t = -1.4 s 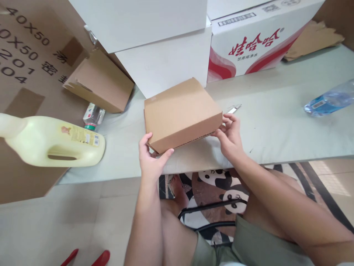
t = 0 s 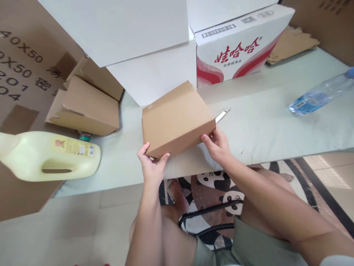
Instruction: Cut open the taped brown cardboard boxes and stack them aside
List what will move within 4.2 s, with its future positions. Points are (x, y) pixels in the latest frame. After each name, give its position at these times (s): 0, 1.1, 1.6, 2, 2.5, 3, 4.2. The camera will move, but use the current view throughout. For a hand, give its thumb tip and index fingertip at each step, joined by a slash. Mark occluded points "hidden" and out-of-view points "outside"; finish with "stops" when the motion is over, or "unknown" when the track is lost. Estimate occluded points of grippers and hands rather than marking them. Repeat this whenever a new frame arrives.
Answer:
brown cardboard box: (177, 120) (134, 113) (172, 119) (174, 116) (173, 123) (173, 123) (174, 127)
left hand: (169, 154)/(147, 145) (135, 156)/(143, 145) (159, 147)/(156, 147) (158, 145)/(146, 138) (145, 148)/(144, 139) (152, 146)/(144, 137) (152, 150)/(147, 149)
right hand: (203, 135)/(199, 122) (210, 127)/(205, 122) (196, 139)/(195, 131) unknown

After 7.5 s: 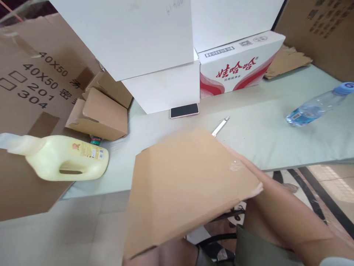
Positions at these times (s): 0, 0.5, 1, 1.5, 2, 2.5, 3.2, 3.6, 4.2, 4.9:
brown cardboard box: hidden (193, 202) (134, 126) (154, 120) (167, 133) (166, 137) (174, 137) (244, 70) (304, 40) (293, 59)

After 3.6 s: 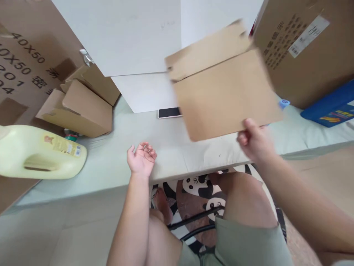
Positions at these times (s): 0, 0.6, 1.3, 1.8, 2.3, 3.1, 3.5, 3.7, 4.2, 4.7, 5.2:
brown cardboard box: (221, 85) (261, 70) (253, 82) stops
brown cardboard box: (79, 110) (79, 110) (79, 110) (82, 114) (148, 148) (164, 142) (154, 135) (155, 135) (164, 130) (161, 127) (154, 126)
left hand: (134, 144)/(144, 145) (140, 140)/(148, 142) (110, 151)/(115, 155) (98, 151)/(104, 156) (83, 158)/(94, 151) (131, 143)/(120, 134) (110, 138)/(111, 140) (114, 140)/(114, 142) (141, 142)/(139, 136) (153, 154)/(140, 134) (148, 152)/(142, 135)
right hand: (241, 118)/(248, 123) (292, 72)/(285, 77) (144, 125)/(140, 122) (86, 125)/(79, 114) (162, 133)/(161, 125) (190, 140)/(192, 125) (190, 138)/(186, 126) (192, 141)/(177, 137) (178, 144)/(170, 138) (175, 144)/(168, 136) (174, 147)/(169, 136)

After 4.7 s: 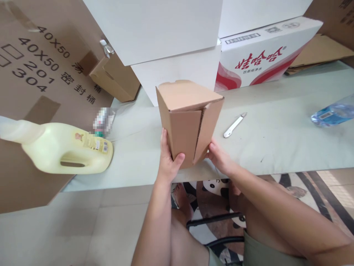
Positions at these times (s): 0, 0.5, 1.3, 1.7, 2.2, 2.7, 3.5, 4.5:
brown cardboard box: (188, 120) (180, 119) (185, 121) (188, 122) (194, 122) (195, 119) (193, 117) (197, 117)
left hand: (182, 156)/(165, 129) (177, 154)/(168, 132) (187, 160)/(168, 130) (186, 160)/(168, 131) (188, 160)/(169, 130) (190, 161)/(170, 132) (189, 157)/(168, 131) (188, 157)/(174, 133)
right hand: (208, 143)/(196, 132) (207, 148)/(199, 133) (206, 146)/(199, 136) (205, 146)/(200, 136) (205, 146)/(201, 136) (204, 145)/(198, 138) (203, 148)/(195, 137) (207, 140)/(201, 132)

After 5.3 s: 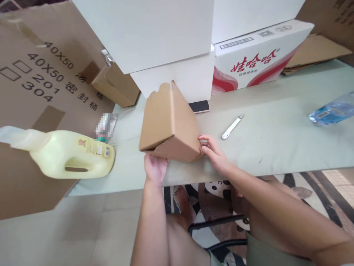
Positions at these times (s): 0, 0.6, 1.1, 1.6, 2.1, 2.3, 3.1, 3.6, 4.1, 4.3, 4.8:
brown cardboard box: (169, 124) (167, 124) (179, 130) (181, 134) stops
left hand: (148, 148)/(161, 145) (127, 154)/(133, 135) (145, 146)/(149, 146) (148, 144)/(153, 145) (149, 145)/(149, 144) stops

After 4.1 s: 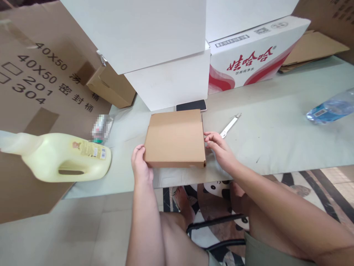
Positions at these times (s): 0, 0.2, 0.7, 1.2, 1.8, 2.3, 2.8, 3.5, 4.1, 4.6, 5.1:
brown cardboard box: (175, 137) (175, 137) (175, 138) (175, 138) (174, 128) (173, 133) (183, 126) (174, 120) (177, 120) (177, 120) (181, 120)
white utility knife: (230, 126) (230, 126) (230, 126) (230, 126) (230, 126) (230, 126) (230, 126) (230, 126) (230, 126) (230, 126) (219, 137)
left hand: (144, 148)/(143, 147) (144, 148)/(143, 147) (144, 148)/(143, 148) (144, 148)/(143, 148) (150, 143)/(148, 142) (147, 148)/(143, 151) (155, 148)/(152, 139) (167, 155)/(171, 140) (181, 156)/(168, 139) (176, 156)/(166, 139) (178, 158)/(168, 139)
right hand: (206, 142)/(205, 144) (206, 142)/(205, 144) (206, 142)/(206, 144) (203, 142)/(207, 148) (203, 144)/(200, 130) (203, 144)/(199, 131) unknown

